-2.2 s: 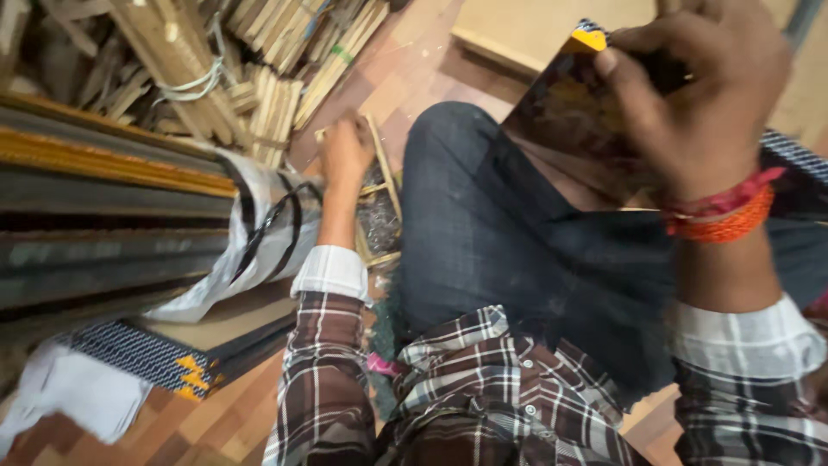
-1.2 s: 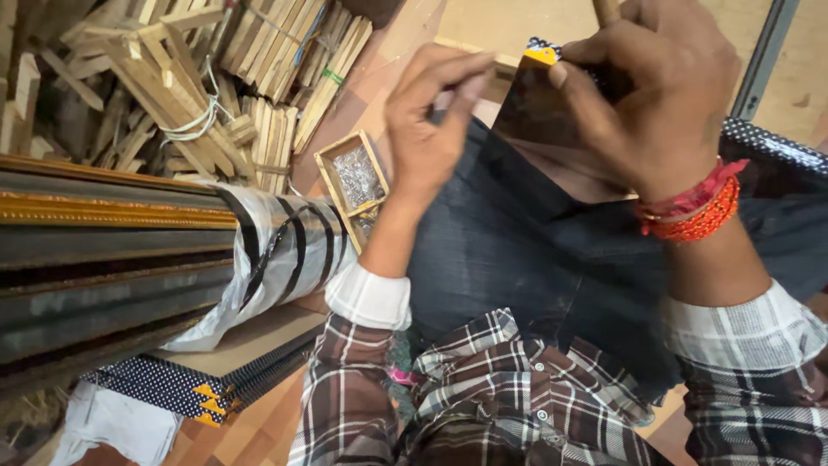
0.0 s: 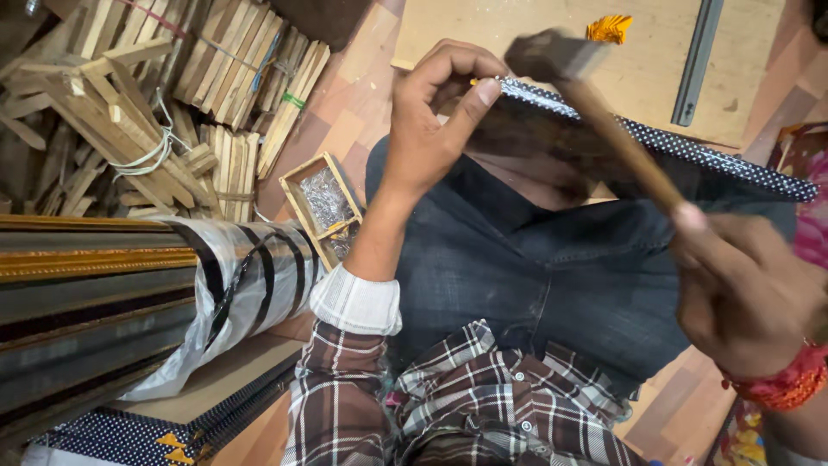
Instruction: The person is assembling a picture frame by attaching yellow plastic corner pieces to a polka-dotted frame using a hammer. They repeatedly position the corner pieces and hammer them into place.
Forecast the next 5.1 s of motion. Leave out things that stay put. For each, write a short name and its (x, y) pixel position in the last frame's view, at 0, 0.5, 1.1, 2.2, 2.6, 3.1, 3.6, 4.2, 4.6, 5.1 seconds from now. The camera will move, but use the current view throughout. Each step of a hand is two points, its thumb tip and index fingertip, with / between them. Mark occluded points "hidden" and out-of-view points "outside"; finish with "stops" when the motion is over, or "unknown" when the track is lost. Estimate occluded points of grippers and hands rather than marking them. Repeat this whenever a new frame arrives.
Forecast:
wooden-handled hammer: (621, 142) (658, 103) (618, 119) (551, 296) stops
polka-dotted picture frame: (621, 162) (620, 151) (623, 149) (449, 97) (444, 89) (451, 82) (449, 80) (443, 76) stops
yellow plastic corner piece: (475, 82) (496, 74) (501, 80) (371, 38) (311, 18) outside outside outside outside outside
yellow plastic corner piece: hidden hidden hidden hidden hidden (672, 26) (620, 68) (610, 74) (607, 83) (608, 106)
left hand: (492, 85)/(491, 76) (511, 84)/(504, 54) (518, 98)/(502, 66) (297, 2)/outside (590, 151)/(583, 114) (600, 97)/(617, 58) (595, 80)/(624, 42) (574, 88)/(611, 52) (569, 87)/(610, 60) (562, 76)/(596, 39)
right hand: (678, 240)/(663, 198) (738, 235)/(751, 176) (697, 220)/(690, 181) (597, 250)/(601, 238) (605, 35)/(618, 27) (663, 20)/(665, 18) (629, 88)/(643, 67) (618, 81)/(631, 72) (618, 86)/(629, 76) (623, 128)/(640, 115)

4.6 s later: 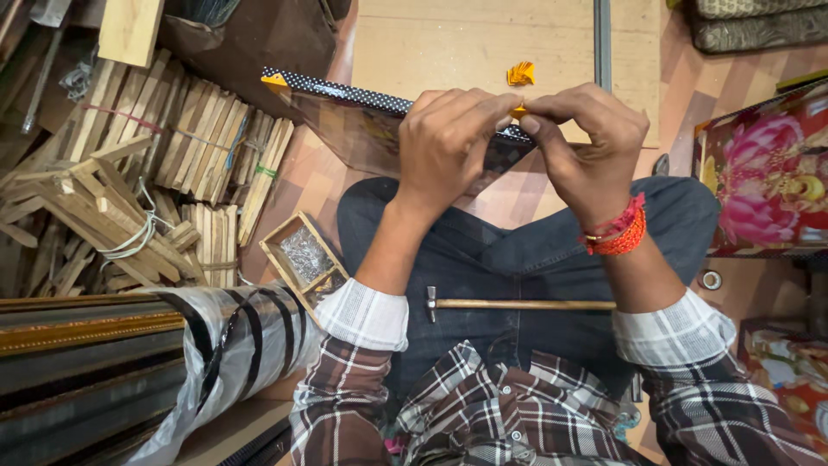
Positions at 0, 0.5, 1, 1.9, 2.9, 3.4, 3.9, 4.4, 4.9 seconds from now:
wooden-handled hammer: (520, 304) (520, 304) (520, 304) (520, 304) (566, 219) (512, 226) (520, 218) (577, 175) (588, 162)
polka-dotted picture frame: (384, 127) (383, 128) (401, 127) (397, 128) (399, 119) (403, 114) (401, 115) (389, 121) (390, 118)
yellow plastic corner piece: (273, 79) (270, 70) (270, 63) (266, 72) (306, 76) (317, 74) (307, 77) (278, 87) (271, 88)
yellow plastic corner piece: (519, 111) (526, 129) (518, 121) (511, 131) (517, 140) (509, 140) (511, 140) (514, 144) (520, 141)
left hand: (491, 119)/(515, 93) (482, 111)/(498, 79) (311, 248)/(308, 240) (399, 168)/(399, 156) (503, 139)/(505, 134) (501, 141)/(497, 135) (504, 142)/(501, 135) (505, 144)/(501, 130) (506, 141)/(497, 85)
right hand: (530, 112)/(534, 103) (543, 145)/(552, 132) (532, 128)/(536, 123) (524, 135)/(533, 132) (569, 287)/(572, 248) (512, 291)/(517, 253) (531, 282)/(527, 245) (651, 252)/(629, 204) (651, 244)/(633, 196)

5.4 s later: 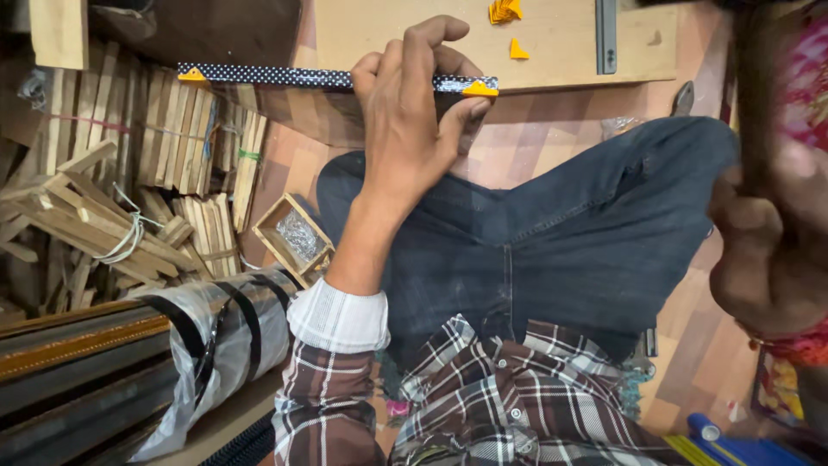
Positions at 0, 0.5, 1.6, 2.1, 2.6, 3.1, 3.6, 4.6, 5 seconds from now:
wooden-handled hammer: (757, 91) (601, 101) (623, 134) (416, 66) (361, 55) (327, 44) (366, 61) (438, 132) (434, 134)
polka-dotted picture frame: (336, 93) (336, 92) (324, 84) (507, 91) (510, 104) (497, 107) (515, 105) stops
yellow plastic corner piece: (480, 89) (480, 91) (463, 87) (337, 101) (353, 114) (339, 122) (353, 117) stops
left hand: (483, 97)/(456, 24) (479, 103)/(456, 35) (497, 95)/(470, 65) (351, 100)/(340, 91) (332, 146)/(312, 128) (319, 228)/(316, 221) (308, 219)/(301, 221) (362, 114)/(363, 108) (364, 111)/(363, 106)
right hand: (700, 183)/(705, 114) (676, 183)/(654, 128) (608, 228)/(636, 177) (468, 156)/(445, 118) (368, 121)/(381, 103) (352, 129)/(367, 110) (374, 125)/(386, 110) (506, 188)/(481, 157) (508, 195)/(475, 169)

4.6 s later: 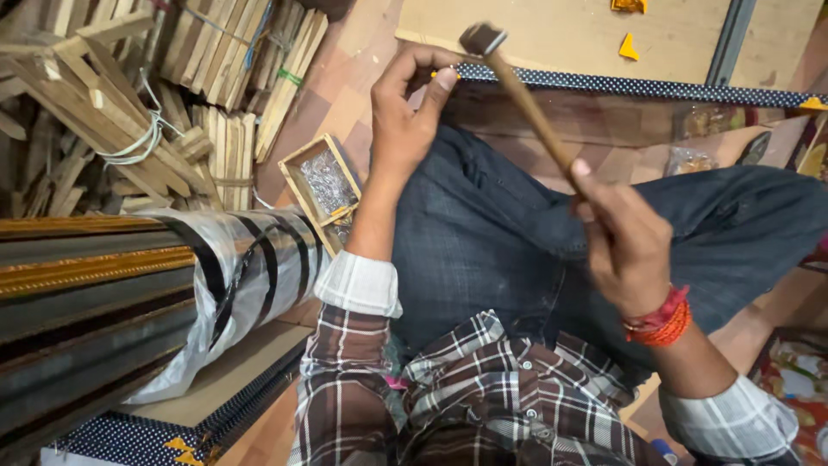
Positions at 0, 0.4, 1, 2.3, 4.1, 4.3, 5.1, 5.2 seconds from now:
wooden-handled hammer: (533, 116) (528, 119) (525, 112) (527, 216) (545, 288) stops
polka-dotted picture frame: (621, 110) (620, 109) (618, 112) (614, 105) hidden outside outside outside
yellow plastic corner piece: (436, 74) (435, 71) (450, 72) (446, 60) hidden hidden hidden hidden
left hand: (451, 70)/(451, 63) (448, 66)/(446, 61) (469, 82)/(456, 55) (465, 54)/(466, 52) (447, 93)/(446, 60) (458, 97)/(458, 66) (471, 95)/(473, 65) (472, 94)/(473, 63)
right hand: (587, 198)/(580, 159) (586, 205)/(569, 170) (587, 210)/(573, 172) (589, 256)/(583, 227) unknown

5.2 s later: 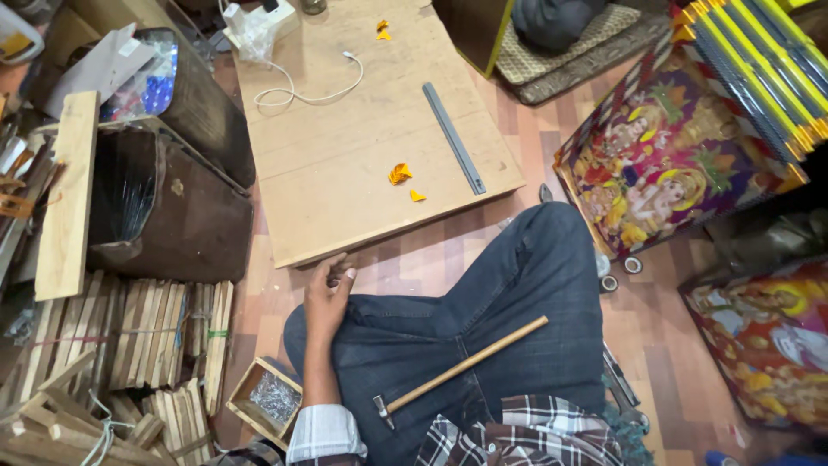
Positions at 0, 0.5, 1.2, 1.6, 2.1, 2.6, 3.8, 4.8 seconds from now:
polka-dotted picture frame: (766, 347) (790, 342) (429, 236) (295, 282) (282, 284) (279, 290) (282, 289) (297, 277)
yellow plastic corner piece: (417, 195) (417, 195) (419, 196) (421, 197) (381, 229) (377, 233) (393, 231) (387, 230)
left hand: (351, 271)/(342, 254) (347, 265)/(338, 249) (350, 244)/(310, 237) (292, 291)/(272, 274) (368, 246)/(360, 224) (373, 242)/(371, 230) (364, 246)/(360, 223) (290, 387)/(283, 387)
right hand: (732, 191)/(762, 152) (745, 228)/(772, 190) (594, 226)/(549, 173) (423, 204)/(420, 194) (399, 223)/(395, 218) (386, 237)/(382, 226) (402, 236)/(405, 229) (409, 232)/(402, 229)

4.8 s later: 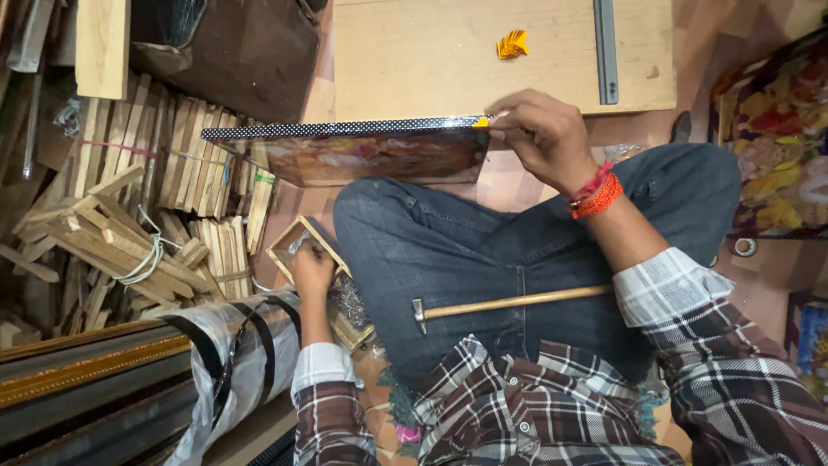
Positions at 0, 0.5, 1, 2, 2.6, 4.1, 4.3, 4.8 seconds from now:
wooden-handled hammer: (512, 302) (512, 302) (512, 302) (524, 206) (564, 178) (576, 175) (556, 168) (551, 184)
polka-dotted picture frame: (362, 149) (352, 151) (349, 155) (340, 153) (337, 163) stops
yellow plastic corner piece: (481, 122) (479, 134) (486, 142) stops
left hand: (325, 246)/(319, 244) (397, 172)/(396, 161) (466, 148)/(473, 136) (466, 138)/(459, 130) (473, 145)/(469, 141) (479, 146)/(466, 107) (476, 147)/(465, 106) (493, 150)/(479, 131)
right hand: (503, 129)/(498, 125) (494, 140)/(498, 136) (509, 258)/(496, 221) (530, 269)/(529, 237) (586, 240)/(578, 200) (613, 243)/(594, 206) (610, 239)/(593, 196) (592, 253)/(586, 218)

